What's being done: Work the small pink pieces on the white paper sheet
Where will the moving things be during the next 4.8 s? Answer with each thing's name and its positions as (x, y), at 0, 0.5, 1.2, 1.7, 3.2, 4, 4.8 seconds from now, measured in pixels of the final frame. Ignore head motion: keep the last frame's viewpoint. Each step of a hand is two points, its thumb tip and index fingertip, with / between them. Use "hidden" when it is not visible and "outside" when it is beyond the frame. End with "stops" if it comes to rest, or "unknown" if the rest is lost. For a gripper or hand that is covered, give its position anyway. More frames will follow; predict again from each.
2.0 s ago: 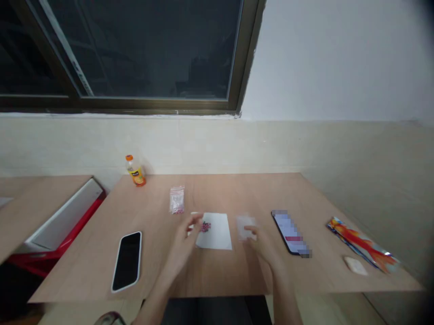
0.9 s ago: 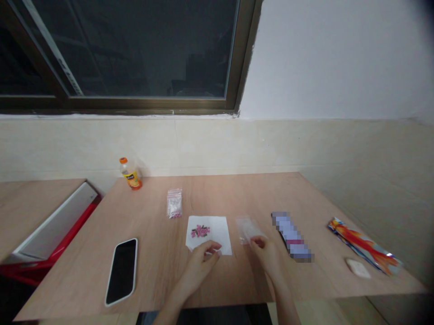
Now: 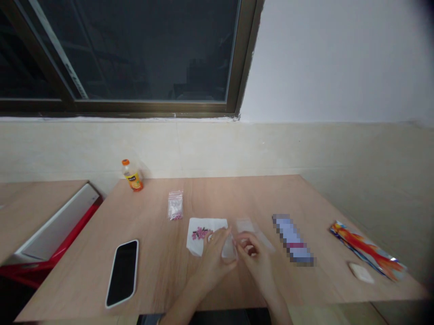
small clear zip bag: (229, 248) (210, 248) (192, 234) stops
left hand: (232, 259)/(232, 231) (214, 257)/(214, 235) (193, 240)/(191, 222) (201, 244)/(195, 224) (202, 243)/(199, 225) (199, 242)/(195, 224) (198, 245)/(195, 224)
right hand: (235, 242)/(235, 243) (215, 247)/(214, 239) (211, 234)/(208, 233) (211, 223)/(210, 222) (207, 225)/(205, 223) (208, 236)/(206, 236) (209, 233)/(207, 235)

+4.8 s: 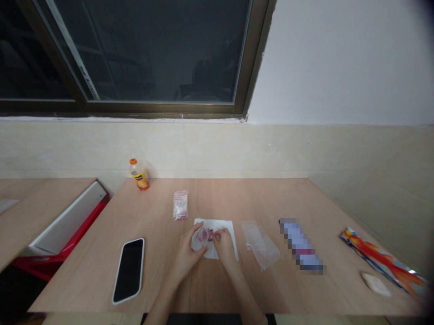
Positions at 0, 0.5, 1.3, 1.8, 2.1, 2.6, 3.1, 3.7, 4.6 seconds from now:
left hand: (204, 246)/(201, 225) (207, 246)/(202, 227) (200, 239)/(195, 222) (199, 239)/(193, 223) (201, 242)/(196, 224) (202, 243)/(198, 225) (197, 240)/(193, 223) (200, 241)/(195, 224) (201, 244)/(197, 225)
right hand: (214, 235)/(212, 237) (215, 225)/(213, 226) (202, 242)/(198, 239) (202, 240)/(198, 238) (213, 231)/(211, 231) (208, 227)/(204, 225) (205, 242)/(202, 240) (205, 241)/(202, 239) (208, 225)/(204, 225)

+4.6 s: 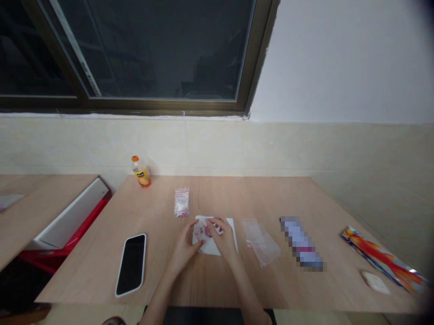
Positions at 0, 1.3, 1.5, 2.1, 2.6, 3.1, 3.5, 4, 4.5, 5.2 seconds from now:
small clear zip bag: (199, 232) (196, 231) (198, 232) (196, 232) (195, 231) (193, 230) (194, 231) (199, 232) (202, 231) (209, 234)
left hand: (202, 240)/(198, 222) (201, 239)/(196, 221) (201, 239)/(197, 222) (200, 239)/(196, 222) (199, 238)/(195, 221) (198, 237)/(194, 221) (198, 238)/(194, 221) (203, 238)/(198, 221) (210, 233)/(202, 222) (205, 223)/(205, 225)
right hand: (209, 222)/(205, 222) (209, 227)/(207, 228) (210, 220)/(208, 220) (209, 227)/(205, 226) (206, 232)/(202, 229) (204, 233)/(199, 230) (203, 236)/(201, 232) (210, 221)/(209, 220) (213, 231)/(209, 231) (217, 226)/(216, 229)

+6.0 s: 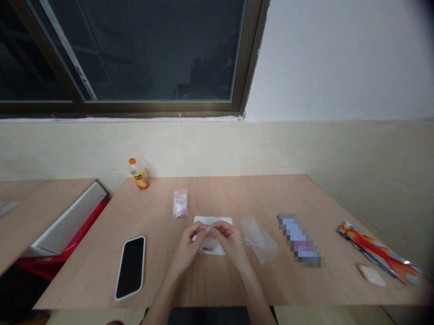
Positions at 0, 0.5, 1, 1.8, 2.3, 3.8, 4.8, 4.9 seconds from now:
small clear zip bag: (208, 239) (201, 240) (182, 212) stops
left hand: (209, 229)/(211, 234) (199, 227)/(202, 230) (180, 206)/(181, 209) (176, 200)/(174, 197) (233, 241)/(240, 236) (216, 242)/(218, 228) (205, 235)/(207, 231) (206, 237)/(210, 231)
right hand: (209, 228)/(209, 231) (202, 227)/(198, 230) (191, 204)/(189, 201) (189, 216)/(187, 203) (235, 240)/(231, 227) (220, 234)/(214, 233) (211, 236)/(214, 242) (211, 236)/(208, 237)

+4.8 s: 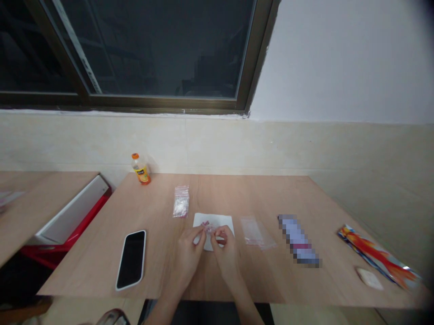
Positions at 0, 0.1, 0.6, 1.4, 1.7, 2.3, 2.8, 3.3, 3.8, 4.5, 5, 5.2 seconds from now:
small clear zip bag: (209, 238) (209, 238) (206, 238) (200, 233) (198, 230) (196, 226) (179, 223) (178, 224) (182, 226) (198, 230) (196, 228) (189, 224)
left hand: (205, 232)/(208, 227) (207, 233)/(211, 228) (207, 245)/(212, 221) (201, 243)/(201, 223) (200, 237)/(196, 222) (204, 228)/(196, 219) (190, 223)/(183, 222) (188, 226)/(179, 218) (190, 231)/(186, 220) (203, 237)/(198, 222) (200, 234)/(195, 220) (194, 230)/(189, 215)
right hand: (212, 232)/(214, 238) (211, 232)/(209, 234) (210, 241)/(206, 231) (211, 231)/(209, 229) (214, 231)/(213, 227) (204, 232)/(206, 230) (197, 219)/(194, 216) (187, 218)/(186, 215) (193, 214)/(191, 214) (211, 220)/(209, 220) (209, 215)/(206, 217) (205, 224)/(202, 224)

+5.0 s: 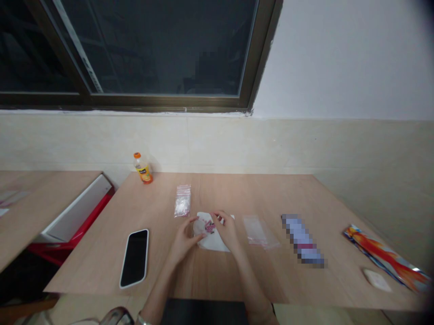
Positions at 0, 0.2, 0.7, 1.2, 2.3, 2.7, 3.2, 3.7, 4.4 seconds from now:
small clear zip bag: (199, 227) (192, 224) (188, 224) (195, 226) (190, 225) (193, 226) (199, 226) (194, 225) (199, 227)
left hand: (203, 234)/(198, 219) (197, 229)/(191, 215) (194, 227)/(188, 215) (199, 231)/(194, 219) (194, 230)/(190, 215) (198, 228)/(195, 217) (202, 231)/(199, 218) (198, 229)/(195, 215) (204, 232)/(200, 218)
right hand: (212, 214)/(209, 217) (207, 223)/(205, 224) (202, 233)/(201, 234) (210, 219)/(209, 220) (198, 228)/(195, 227) (210, 220)/(209, 220) (209, 215)/(207, 214) (202, 233)/(199, 230) (219, 215)/(218, 213)

